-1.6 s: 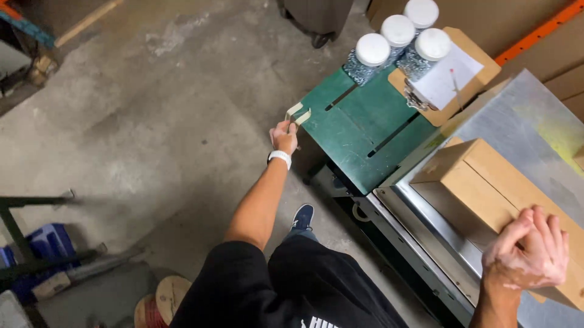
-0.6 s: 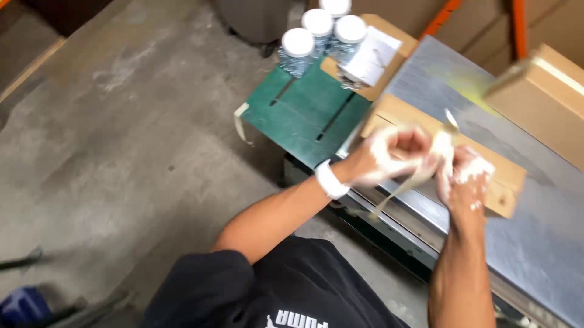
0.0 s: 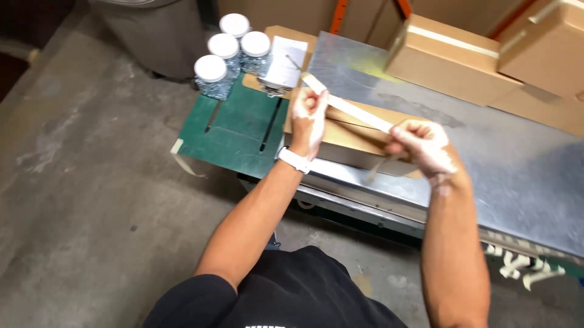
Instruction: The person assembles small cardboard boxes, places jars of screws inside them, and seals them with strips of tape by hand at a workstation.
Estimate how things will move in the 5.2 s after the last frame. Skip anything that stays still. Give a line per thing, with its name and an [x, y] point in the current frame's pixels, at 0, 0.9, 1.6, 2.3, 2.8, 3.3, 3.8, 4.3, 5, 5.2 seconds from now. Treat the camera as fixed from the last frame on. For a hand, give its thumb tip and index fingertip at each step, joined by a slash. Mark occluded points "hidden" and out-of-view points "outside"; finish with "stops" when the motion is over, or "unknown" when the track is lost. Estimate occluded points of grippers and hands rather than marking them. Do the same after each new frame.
strip of masking tape: [358, 113] [346, 118] [347, 119] [360, 121] [366, 123] stops
left hand: [328, 90]/[325, 93] [287, 100]/[289, 121] [287, 103]/[281, 104] [312, 104]/[290, 113] [314, 104]/[291, 111] [315, 104]/[291, 111] [314, 104]/[292, 113] stops
right hand: [387, 130]/[390, 137] [404, 131]/[410, 141] [404, 131]/[409, 140] [426, 134]/[429, 137] [485, 132]/[474, 152] [430, 133]/[438, 142] [441, 139]/[444, 139] [420, 157]/[417, 166] [405, 146]/[410, 135] [431, 138]/[432, 133]

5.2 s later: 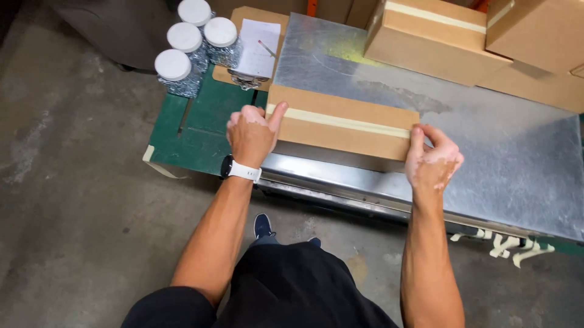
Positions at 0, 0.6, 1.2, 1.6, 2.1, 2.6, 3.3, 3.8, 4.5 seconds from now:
small cardboard box: [343, 128] [344, 126] [352, 113] [344, 130] [333, 137] [339, 131] [337, 128] [337, 137] [333, 144]
white-lidded jar of screws: [178, 74] [178, 74] [178, 74] [178, 74] [178, 74] [178, 74] [178, 74] [183, 72] [233, 82]
left hand: [285, 106]/[264, 119] [292, 104]/[272, 122] [284, 96]/[274, 97] [232, 119]/[258, 109] [291, 127]/[246, 78] [250, 112]/[250, 103] [199, 157]/[195, 134] [209, 82]/[165, 51] [218, 64]/[211, 50]
right hand: [415, 130]/[416, 124] [383, 124]/[423, 109] [419, 126]/[430, 103] [403, 154]/[395, 170] [402, 128]/[405, 137] [344, 178]/[359, 94] [347, 166]/[363, 99] [354, 176]/[372, 108] [336, 177]/[358, 108]

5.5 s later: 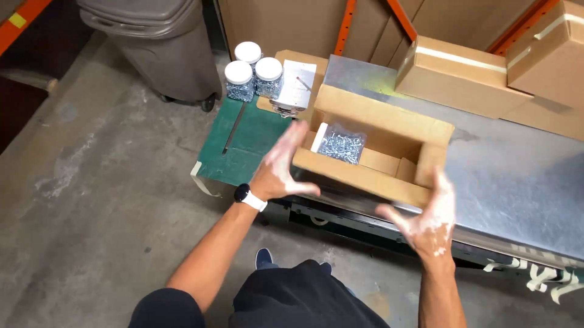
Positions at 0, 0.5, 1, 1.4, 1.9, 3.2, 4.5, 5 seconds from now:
small cardboard box: [372, 148] [375, 143] [372, 153] [349, 156] [343, 153] [373, 150] stops
strip of masking tape: [198, 181] [198, 181] [198, 181] [200, 171] [211, 177] [376, 131] [362, 139] [369, 141]
left hand: [321, 185]/[297, 120] [332, 140]/[315, 107] [326, 138]/[319, 122] [208, 163]/[195, 160] [210, 185]/[212, 186] [328, 106]/[325, 112] [306, 122]/[301, 130] [332, 118]/[304, 127]
right hand: [381, 206]/[441, 164] [405, 164]/[465, 121] [326, 169]/[333, 140] [317, 151]/[333, 134] [323, 150]/[340, 132] [434, 153]/[434, 160] [420, 153]/[418, 163] [418, 153]/[417, 165]

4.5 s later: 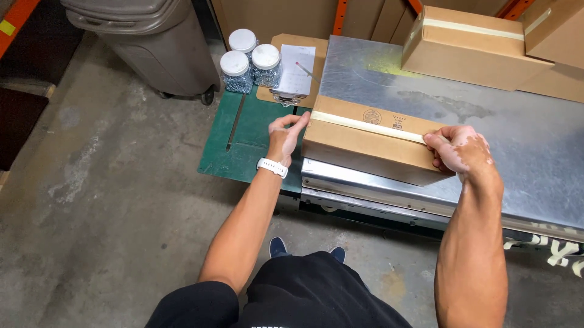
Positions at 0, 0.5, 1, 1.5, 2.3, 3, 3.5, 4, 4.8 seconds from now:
small cardboard box: [374, 139] [380, 138] [380, 139] [379, 141] [381, 137] [387, 138] [394, 134] [434, 116] [582, 95]
strip of masking tape: [367, 127] [376, 128] [389, 131] [384, 132] [385, 129] [390, 131] [397, 129] [441, 107] outside
left hand: [306, 114]/[302, 122] [333, 108]/[304, 119] [332, 107]/[302, 118] [331, 109]/[301, 119] [332, 107]/[303, 118] [340, 122]/[309, 122] [332, 124]/[299, 118] [382, 114]/[350, 95] [526, 100]/[477, 74]
right hand: [429, 138]/[428, 149] [427, 138]/[427, 150] [466, 146]/[471, 152] [448, 158]/[446, 158] [346, 156]/[365, 126] [401, 165]/[433, 142] [406, 167]/[439, 143] [456, 158]/[488, 132] outside

